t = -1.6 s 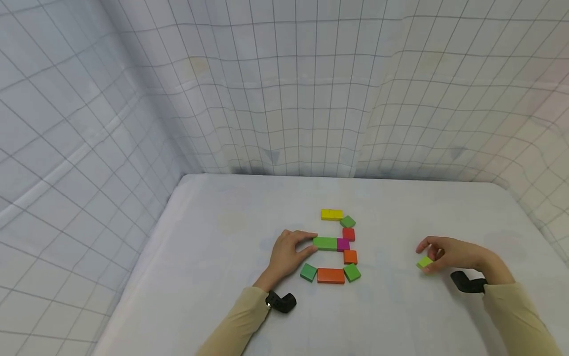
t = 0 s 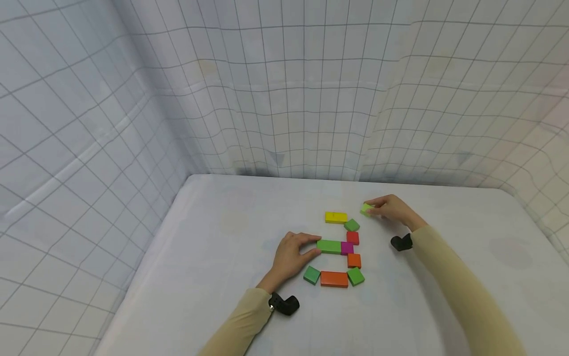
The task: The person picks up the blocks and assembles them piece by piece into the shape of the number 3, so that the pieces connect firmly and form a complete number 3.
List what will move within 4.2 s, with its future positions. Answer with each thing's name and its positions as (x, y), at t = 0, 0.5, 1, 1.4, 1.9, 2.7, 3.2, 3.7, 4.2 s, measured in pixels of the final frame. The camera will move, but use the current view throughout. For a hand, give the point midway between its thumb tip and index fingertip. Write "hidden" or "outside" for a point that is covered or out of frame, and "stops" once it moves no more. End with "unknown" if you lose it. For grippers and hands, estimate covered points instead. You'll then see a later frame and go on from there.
small lime green block: (366, 209) (345, 200) (325, 204) (317, 209) (317, 212) (318, 215) (319, 216) (319, 215) hidden
right hand: (358, 207) (339, 200) (319, 204) (310, 208) (310, 212) stops

